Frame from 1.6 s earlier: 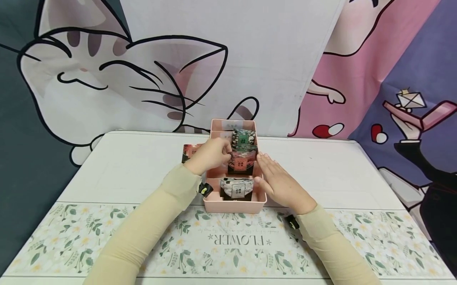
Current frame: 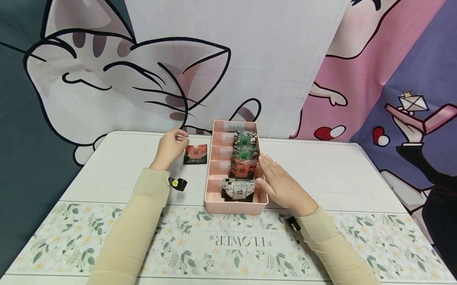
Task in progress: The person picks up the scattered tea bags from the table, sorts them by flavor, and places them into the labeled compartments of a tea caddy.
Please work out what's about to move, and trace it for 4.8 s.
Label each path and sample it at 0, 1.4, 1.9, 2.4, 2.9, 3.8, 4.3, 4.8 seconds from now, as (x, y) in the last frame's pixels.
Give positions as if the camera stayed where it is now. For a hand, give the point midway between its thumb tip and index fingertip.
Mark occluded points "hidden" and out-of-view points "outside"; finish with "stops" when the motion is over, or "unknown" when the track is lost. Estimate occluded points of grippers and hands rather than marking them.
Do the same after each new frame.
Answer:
red and black tea bag: (196, 154) (198, 154) (198, 154) (199, 156) (201, 154) (193, 150) (194, 141) (208, 135)
left hand: (185, 138) (187, 149) (189, 150) (192, 149) (192, 146) (182, 143) (180, 133) (193, 128)

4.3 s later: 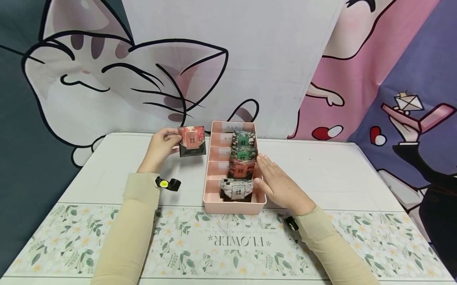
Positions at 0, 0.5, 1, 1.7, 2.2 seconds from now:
red and black tea bag: (192, 141) (205, 135) (226, 143) (240, 162) (240, 173)
left hand: (178, 134) (191, 128) (212, 136) (227, 156) (230, 162)

